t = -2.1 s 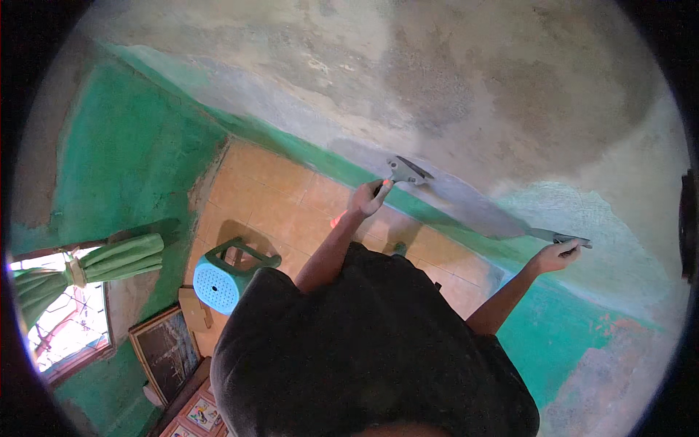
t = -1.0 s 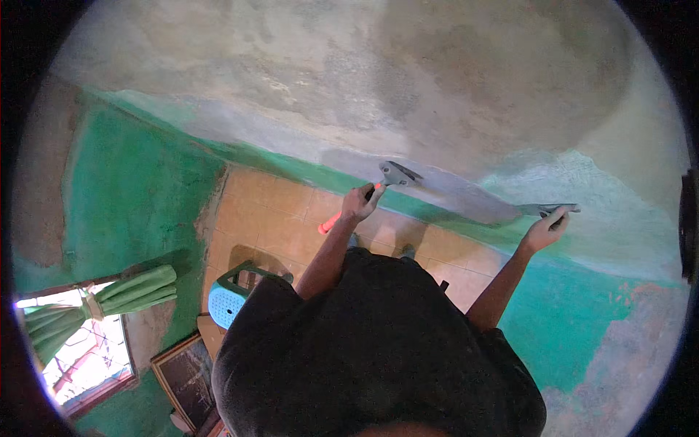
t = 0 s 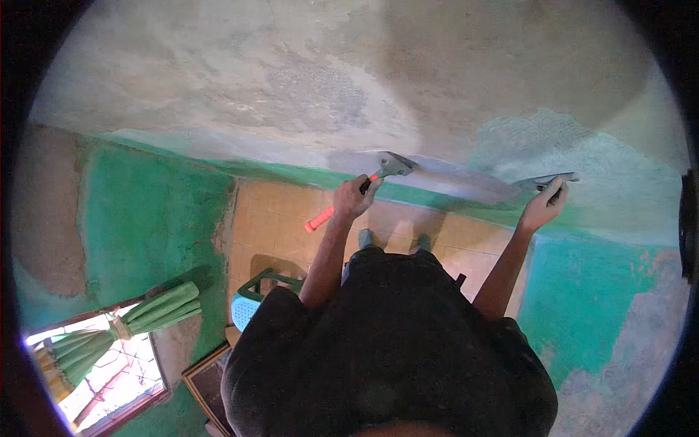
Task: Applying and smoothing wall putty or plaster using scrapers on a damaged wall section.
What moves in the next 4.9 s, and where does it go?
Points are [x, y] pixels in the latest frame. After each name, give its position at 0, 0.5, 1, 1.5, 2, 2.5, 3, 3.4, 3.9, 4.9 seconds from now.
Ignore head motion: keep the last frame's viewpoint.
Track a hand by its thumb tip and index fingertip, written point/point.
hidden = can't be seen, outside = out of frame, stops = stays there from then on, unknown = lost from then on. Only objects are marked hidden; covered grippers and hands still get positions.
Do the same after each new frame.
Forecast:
grey scraper with long orange handle: [387, 169] [398, 169] [400, 171] [406, 172] [408, 172] [408, 173] [416, 174] [421, 174] [420, 173] [414, 171]
left hand: [379, 181]/[365, 189] [388, 182]/[372, 188] [393, 183]/[377, 191] [400, 184]/[383, 193] [403, 185]/[387, 196] [402, 187]/[385, 195] [411, 186]/[393, 194] stops

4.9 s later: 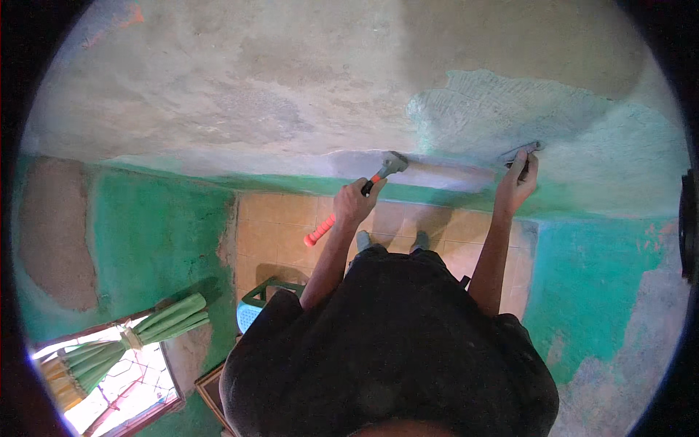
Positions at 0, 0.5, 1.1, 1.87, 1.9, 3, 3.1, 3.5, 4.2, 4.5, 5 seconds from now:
grey scraper with long orange handle: [387, 168] [393, 168] [395, 168] [332, 172] [329, 171] [327, 174] [329, 170] [313, 163] [295, 144] stops
small putty knife with black handle: [522, 153] [520, 152] [521, 153] [440, 166] [434, 165] [434, 162] [421, 163] [423, 162] [422, 166] [436, 165] [435, 166]
left hand: [385, 184]/[369, 192] [388, 183]/[371, 194] [390, 183]/[373, 193] [338, 190]/[329, 200] [333, 191]/[325, 201] [322, 186]/[313, 189] [324, 184]/[318, 185] [316, 175]/[316, 168] [299, 157]/[301, 161] stops
right hand: [522, 153]/[519, 152] [520, 153]/[517, 152] [520, 152]/[516, 153] [445, 168]/[446, 166] [436, 167]/[437, 165] [441, 160]/[434, 156] [433, 161]/[426, 157] [437, 164]/[431, 161] [432, 165]/[426, 165] [444, 165]/[436, 163] [443, 166]/[441, 164]

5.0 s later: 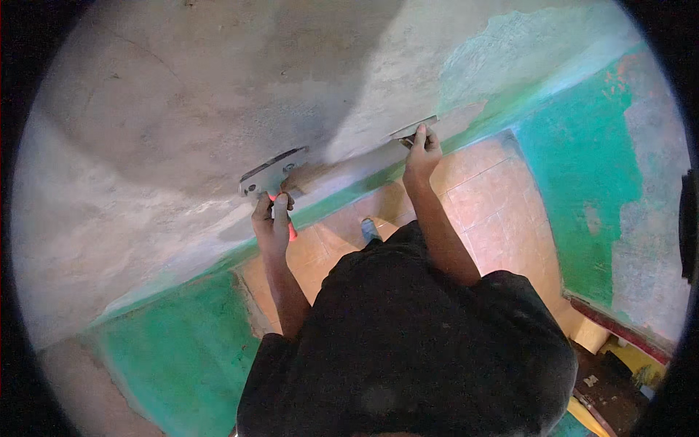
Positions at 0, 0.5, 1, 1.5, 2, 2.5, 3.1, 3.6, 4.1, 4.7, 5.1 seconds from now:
right hand: [422, 126]/[417, 126] [417, 126]/[415, 125] [425, 123]/[422, 123] [426, 121]/[423, 120] [422, 124]/[420, 123] [418, 124]/[415, 126] [419, 125]/[415, 127] [415, 125]/[414, 126] [414, 126]/[413, 128] [420, 124]/[419, 126] [408, 129]/[407, 128]

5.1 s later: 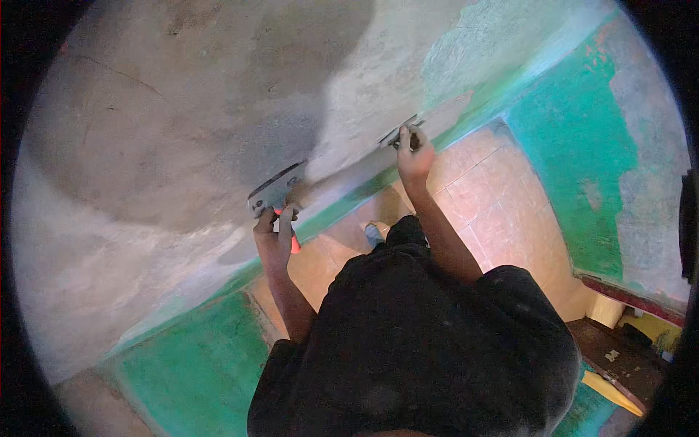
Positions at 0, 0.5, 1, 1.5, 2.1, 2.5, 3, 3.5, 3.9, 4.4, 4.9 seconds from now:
small putty knife with black handle: [401, 133] [392, 138] [409, 129] [400, 135] [398, 134] [393, 141] [395, 136] [385, 145] [382, 145] [400, 135] [380, 153]
right hand: [405, 129]/[405, 128] [398, 134]/[395, 135] [408, 129]/[404, 130] [403, 132]/[402, 133] [399, 136]/[401, 133] [392, 142]/[393, 141] [400, 135]/[394, 140] [393, 138]/[385, 142] [393, 137]/[387, 138] [405, 131]/[398, 133] [380, 151]/[378, 150]

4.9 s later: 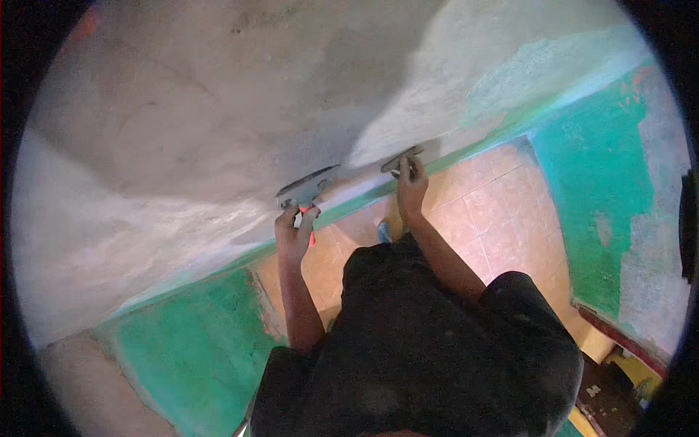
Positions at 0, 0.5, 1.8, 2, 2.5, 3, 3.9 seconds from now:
grey scraper with long orange handle: [306, 192] [285, 203] [296, 223] stops
small putty knife with black handle: [402, 161] [388, 165] [377, 171] [379, 170] [381, 169] [380, 169] [371, 179]
left hand: [313, 211]/[312, 211] [293, 221]/[292, 218] [289, 236]/[291, 227] [290, 236]/[292, 226] [288, 235]/[289, 228] stops
right hand: [402, 159]/[400, 157] [392, 166]/[390, 163] [381, 170]/[383, 167] [380, 171]/[382, 166] [383, 168]/[384, 165] [383, 167]/[385, 166] [368, 179]/[371, 175]

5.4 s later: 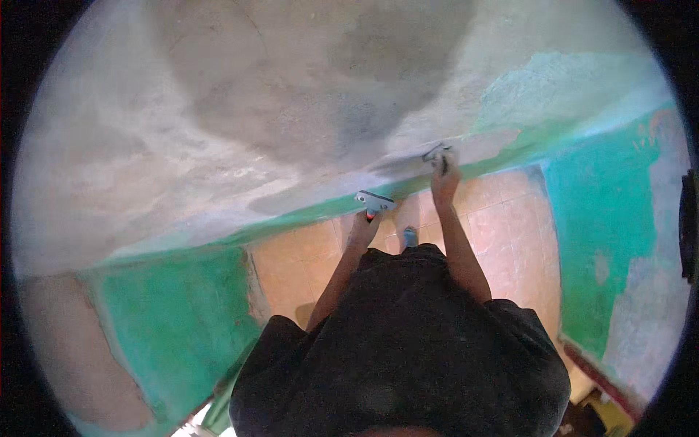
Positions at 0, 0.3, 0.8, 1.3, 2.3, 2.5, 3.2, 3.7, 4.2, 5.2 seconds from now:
grey scraper with long orange handle: [372, 205] [366, 197] [364, 186] [366, 184] [363, 189] [353, 197] [305, 225] [304, 224] [306, 227] [307, 232]
small putty knife with black handle: [438, 154] [446, 141] [463, 132] [468, 130] [461, 139] [429, 155] [360, 187] [393, 189] [396, 192] [390, 194]
left hand: [377, 210]/[376, 213] [369, 204]/[363, 212] [371, 195]/[368, 202] [371, 196]/[368, 206] [365, 203]/[361, 211] [351, 208]/[348, 215] [312, 232]/[309, 239] [308, 226]/[306, 232] [311, 232]/[309, 239] [314, 240]/[310, 247]
right hand: [434, 155]/[432, 153] [449, 145]/[447, 141] [470, 131]/[466, 126] [472, 132]/[469, 128] [463, 139]/[462, 137] [429, 154]/[432, 150] [367, 192]/[364, 183] [393, 187]/[400, 184] [407, 190]/[410, 181] [412, 183]/[392, 174]

